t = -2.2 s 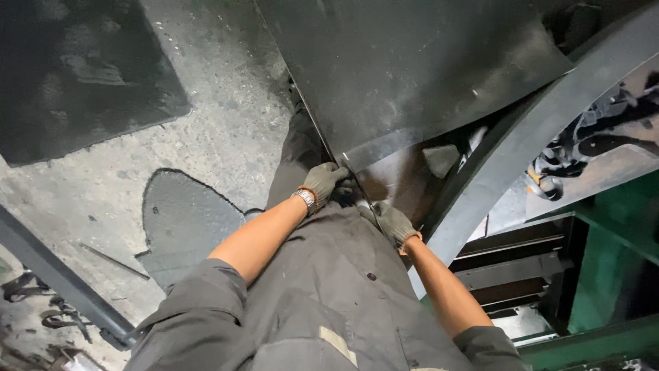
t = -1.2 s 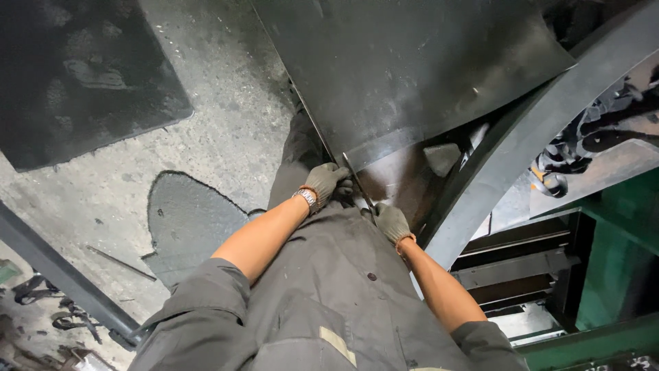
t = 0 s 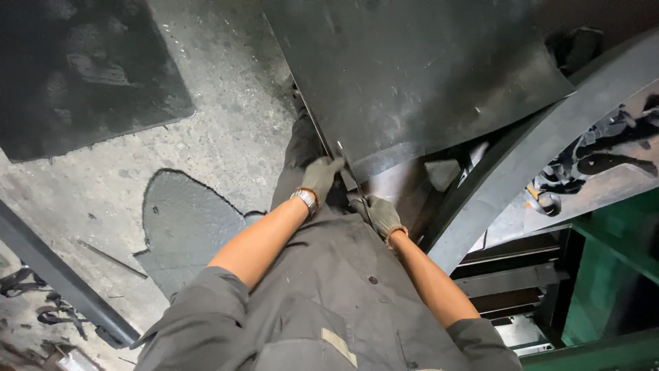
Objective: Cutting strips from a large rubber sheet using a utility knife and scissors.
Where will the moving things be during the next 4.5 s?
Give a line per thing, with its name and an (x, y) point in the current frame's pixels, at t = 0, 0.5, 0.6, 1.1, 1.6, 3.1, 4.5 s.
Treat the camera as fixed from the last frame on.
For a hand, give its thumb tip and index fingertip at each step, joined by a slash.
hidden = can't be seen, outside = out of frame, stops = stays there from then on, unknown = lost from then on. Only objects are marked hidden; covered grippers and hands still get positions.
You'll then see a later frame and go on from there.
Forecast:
large metal scissors with black handles: (357, 185) (358, 185) (358, 185) (355, 169) (355, 169) (360, 162) (343, 146)
long narrow black rubber strip: (348, 180) (346, 174) (346, 174) (348, 174) (348, 172) (352, 165) (333, 147)
left hand: (344, 162)/(341, 167) (338, 147)/(338, 154) (338, 150)/(338, 154) (340, 151)/(342, 156) (332, 129)/(329, 133) (337, 118)/(334, 126) (317, 102)/(318, 112)
right hand: (353, 203)/(364, 206) (357, 202)/(371, 206) (356, 202)/(371, 207) (355, 182)/(361, 182) (355, 183)/(362, 187) (367, 173)/(368, 175) (343, 154)/(354, 163)

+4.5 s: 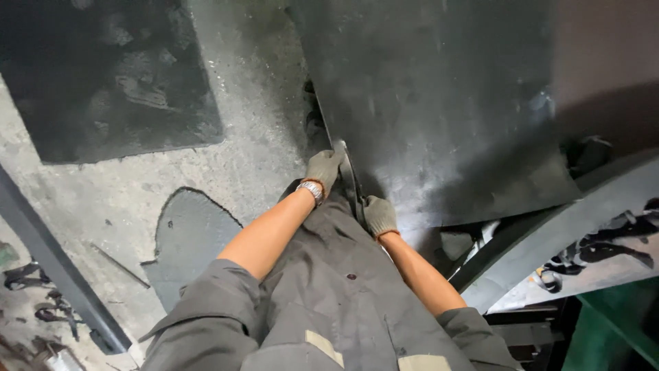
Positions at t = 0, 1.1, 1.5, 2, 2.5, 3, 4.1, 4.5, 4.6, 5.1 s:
large metal scissors with black handles: (358, 188) (355, 171) (353, 169) (353, 159) (354, 153) (352, 142) (350, 135) (356, 138) (356, 138) (355, 143)
long narrow black rubber strip: (350, 189) (350, 185) (346, 181) (349, 178) (351, 176) (349, 170) (349, 154) (354, 161) (355, 159) (351, 154)
left hand: (341, 147)/(339, 155) (335, 132)/(335, 136) (335, 136)/(337, 139) (335, 122)/(334, 124) (334, 110)/(333, 115) (338, 123)/(342, 124) (337, 107)/(338, 109) (338, 93)/(336, 103) (336, 90)/(332, 97) (338, 95)/(335, 105)
right hand: (358, 196)/(366, 204) (351, 182)/(360, 186) (351, 181)/(358, 184) (348, 169)/(357, 174) (350, 166)/(360, 171) (348, 152)/(357, 158) (348, 146)/(355, 151) (352, 146)/(358, 154) (352, 147)/(358, 153) (351, 154)/(360, 162)

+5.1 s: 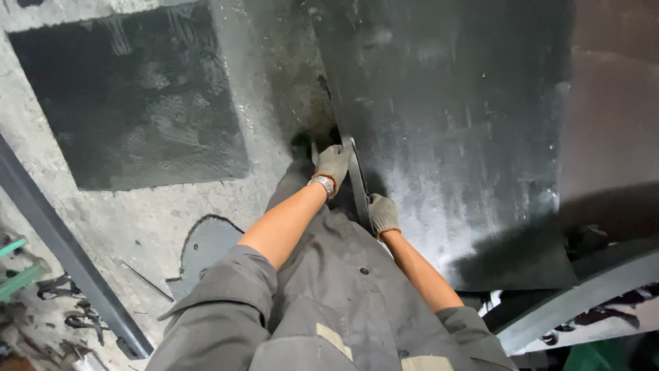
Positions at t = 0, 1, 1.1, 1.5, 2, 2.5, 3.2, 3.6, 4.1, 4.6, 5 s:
large metal scissors with black handles: (364, 185) (361, 165) (361, 167) (361, 164) (359, 162) (362, 162) (367, 152) (369, 152) (370, 133) (372, 140) (373, 147)
long narrow black rubber strip: (361, 201) (360, 193) (360, 194) (359, 189) (359, 188) (360, 188) (370, 189) (369, 185) (379, 187) (377, 188) (379, 193)
left hand: (350, 147)/(346, 152) (344, 123)/(342, 128) (344, 123)/(341, 128) (345, 127)/(344, 131) (342, 121)/(340, 126) (345, 122)/(343, 126) (353, 115)/(348, 117) (355, 112)/(348, 112) (362, 118)/(359, 123) (357, 95)/(351, 95) (356, 103)/(352, 107)
right hand: (361, 197)/(369, 202) (358, 174)/(365, 179) (358, 174)/(365, 180) (360, 173)/(365, 177) (356, 171)/(364, 177) (358, 172)/(366, 178) (364, 163)/(371, 167) (366, 163)/(373, 168) (368, 145)/(373, 150) (370, 148)/(374, 151) (370, 156)/(376, 160)

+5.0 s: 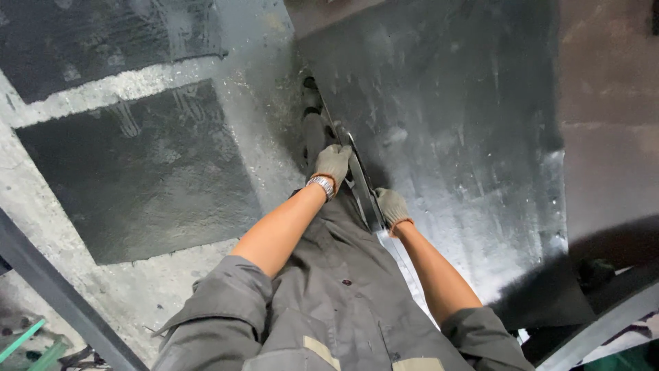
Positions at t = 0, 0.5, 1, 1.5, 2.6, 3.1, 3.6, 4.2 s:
large metal scissors with black handles: (370, 184) (370, 182) (368, 190) (356, 163) (347, 146) (345, 135) (346, 130) (350, 119)
long narrow black rubber strip: (379, 229) (380, 232) (374, 230) (376, 228) (374, 218) (368, 210) (367, 205) (372, 197)
left hand: (348, 146)/(345, 149) (358, 160)/(352, 165) (348, 145)/(345, 151) (344, 152)/(342, 155) (335, 128)/(334, 133) (330, 107)/(327, 111) (331, 106)/(329, 113) (339, 115)/(339, 124)
right hand: (368, 193)/(374, 196) (365, 192)/(371, 199) (360, 196)/(371, 205) (353, 179)/(360, 185) (348, 168)/(358, 175) (348, 159)/(357, 168) (349, 159)/(359, 166) (351, 151)/(357, 157)

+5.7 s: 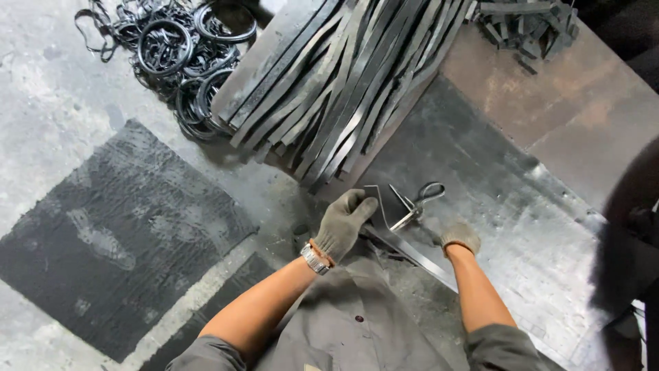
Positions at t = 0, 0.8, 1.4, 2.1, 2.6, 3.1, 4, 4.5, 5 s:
large metal scissors with black handles: (415, 208) (415, 208) (415, 208) (415, 208) (404, 247) (362, 338) outside outside outside
long narrow black rubber strip: (404, 249) (424, 260) (469, 87) (326, 154) (323, 119) hidden hidden hidden hidden
left hand: (372, 204)/(373, 201) (427, 182)/(448, 175) unknown
right hand: (439, 233)/(446, 234) (426, 293)/(412, 271) outside (381, 250)/(394, 222) (384, 260)/(393, 256) (318, 332)/(317, 321) outside outside outside

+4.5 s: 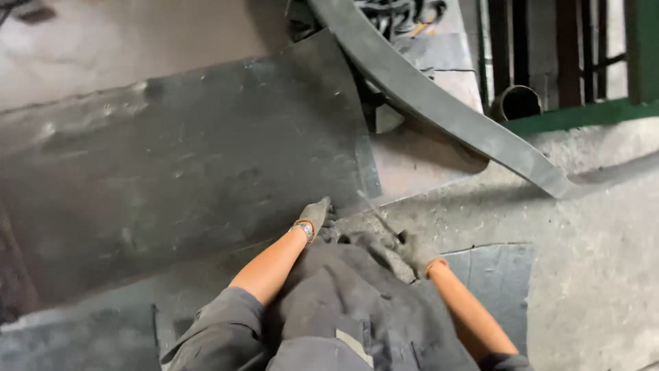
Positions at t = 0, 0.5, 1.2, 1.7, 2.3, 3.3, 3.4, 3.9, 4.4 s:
large metal scissors with black handles: (389, 228) (438, 187) (427, 161) (406, 165) (403, 165) (398, 162) (399, 161) (399, 161) (384, 162)
left hand: (328, 197)/(335, 209) (334, 186)/(346, 190) (379, 154)/(383, 159) (373, 156)/(375, 153) (373, 156)/(376, 152) (374, 157)/(379, 153) (374, 156)/(378, 152) (367, 158)/(372, 155) (370, 156)/(372, 157)
right hand: (385, 242)/(401, 243) (442, 194)/(464, 193) (440, 157)/(459, 151) (417, 161)/(437, 153) (415, 163)/(435, 154) (410, 159)/(429, 153) (412, 158)/(431, 151) (417, 158)/(429, 149) (402, 161)/(409, 156)

